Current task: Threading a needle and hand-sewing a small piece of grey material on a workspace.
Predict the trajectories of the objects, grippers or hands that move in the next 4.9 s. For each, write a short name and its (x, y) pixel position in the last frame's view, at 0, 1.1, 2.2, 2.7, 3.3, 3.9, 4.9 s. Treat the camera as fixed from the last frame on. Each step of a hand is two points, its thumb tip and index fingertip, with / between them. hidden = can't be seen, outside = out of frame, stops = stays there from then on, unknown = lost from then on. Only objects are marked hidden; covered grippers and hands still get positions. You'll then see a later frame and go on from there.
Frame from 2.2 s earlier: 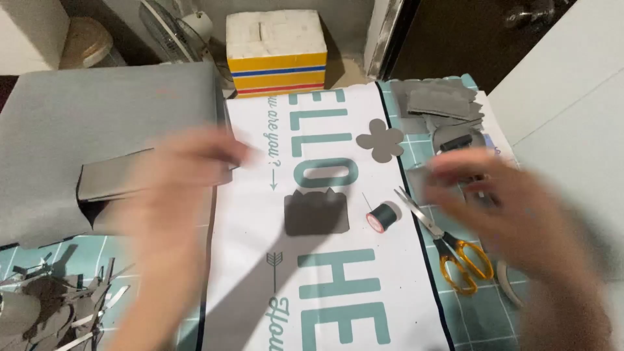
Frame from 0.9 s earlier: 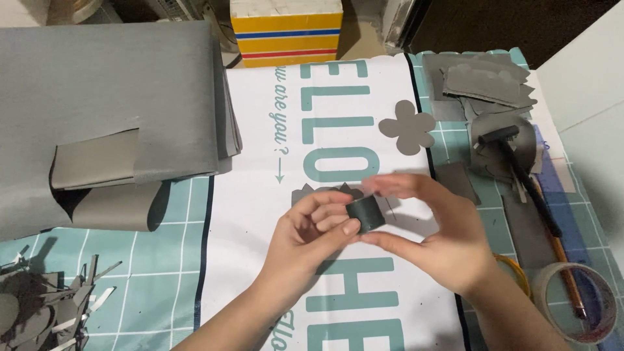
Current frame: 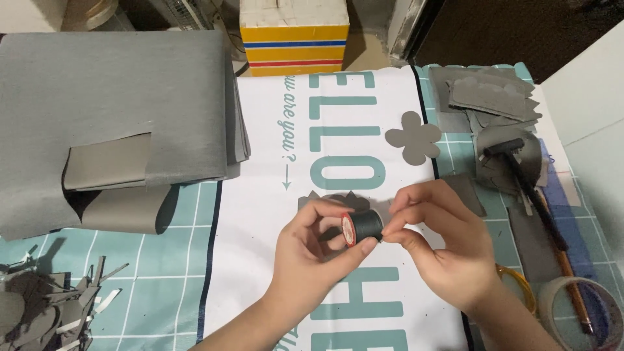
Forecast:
dark thread spool with red end: (363, 227) (355, 226) (359, 214) (362, 222) (360, 227) (361, 231) (389, 280)
left hand: (370, 245)/(350, 220) (354, 230)/(342, 229) (355, 229)/(357, 208) (368, 243)/(356, 209) (362, 244)/(344, 210) (357, 245)/(354, 208) (389, 293)/(389, 266)
right hand: (391, 224)/(391, 233) (372, 235)/(370, 213) (382, 229)/(394, 229) (389, 222)/(393, 228) (417, 195)/(425, 183) (505, 159)/(527, 163) (460, 186)/(451, 200)

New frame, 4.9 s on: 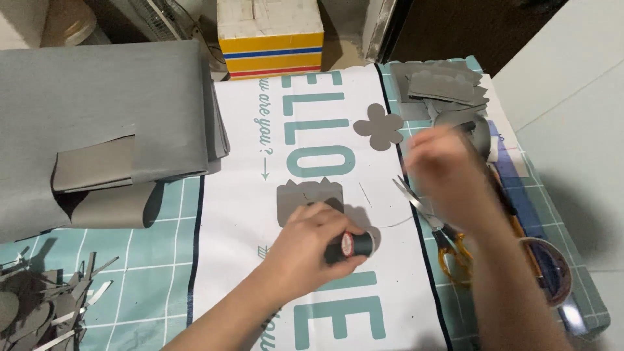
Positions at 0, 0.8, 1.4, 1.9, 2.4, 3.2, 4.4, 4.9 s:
sewing needle: (365, 194) (351, 189) (341, 195) (332, 200) hidden hidden (337, 203) (332, 202)
left hand: (361, 261)/(359, 237) (321, 200)/(319, 189) (326, 212)/(323, 211) (331, 206)/(325, 201) (345, 228)/(349, 218) (349, 224)/(347, 225) (338, 212)/(336, 213) (339, 211)/(333, 210)
right hand: (416, 161)/(409, 174) (365, 191)/(365, 189) (346, 205)/(344, 196) (347, 200)/(343, 201) (331, 298)/(337, 161) (328, 293)/(338, 163) (351, 210)/(340, 205) (353, 206)/(354, 206)

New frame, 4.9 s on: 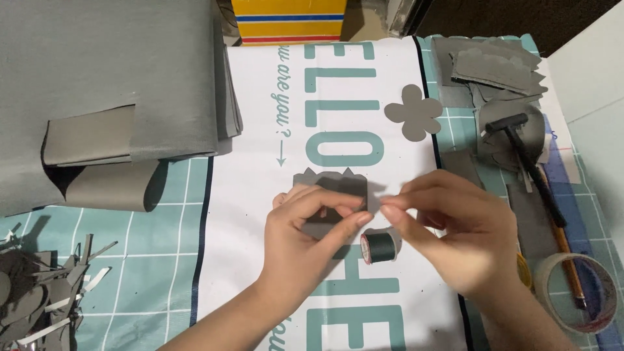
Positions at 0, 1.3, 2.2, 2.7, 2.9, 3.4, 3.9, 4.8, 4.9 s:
sewing needle: (367, 208) (371, 214) (371, 217) (371, 216) (370, 216) (374, 213) (371, 218) (404, 240) (391, 248)
left hand: (369, 215)/(362, 212) (377, 227)/(364, 231) (376, 228)/(364, 232) (376, 228)/(366, 231) (377, 227)/(363, 233) (365, 219)/(368, 193) (367, 221)/(364, 219) (327, 191)/(335, 194) (347, 202)/(362, 193)
right hand: (387, 211)/(388, 210) (378, 216)/(393, 218) (378, 220)/(393, 219) (379, 218)/(385, 217) (380, 216)/(383, 213) (383, 212)/(378, 222) (374, 226)/(380, 235) (417, 247)/(420, 250) (410, 255)/(416, 260)

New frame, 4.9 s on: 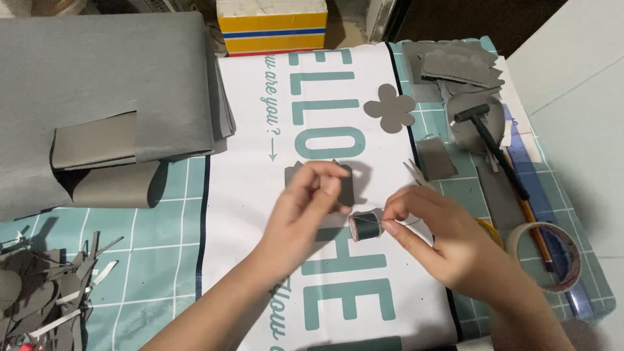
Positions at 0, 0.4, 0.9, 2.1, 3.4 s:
dark thread spool with red end: (365, 226) (365, 226) (365, 226) (365, 226) (388, 240)
sewing needle: (374, 221) (375, 220) (380, 221) (437, 179) (445, 176)
left hand: (333, 183)/(346, 177) (361, 229)/(364, 228) (369, 226)/(373, 225) (372, 242)/(369, 245) (380, 252)/(375, 239)
right hand: (390, 225)/(396, 230) (392, 216)/(393, 221) (395, 234)/(395, 223) (459, 171)/(469, 175) (443, 191)/(440, 189)

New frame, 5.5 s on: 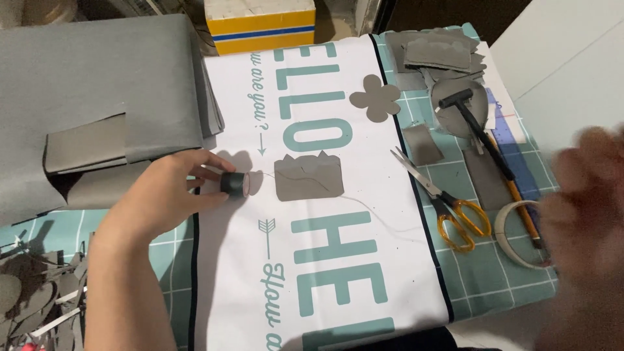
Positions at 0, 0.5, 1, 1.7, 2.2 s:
left hand: (218, 196)/(232, 179) (408, 337)/(409, 334) (403, 264)/(407, 239) (358, 277)/(370, 263) (275, 205)/(281, 204)
right hand: (622, 186)/outside (571, 118)/(560, 119) (593, 126)/(583, 132) (607, 136)/(618, 148) outside

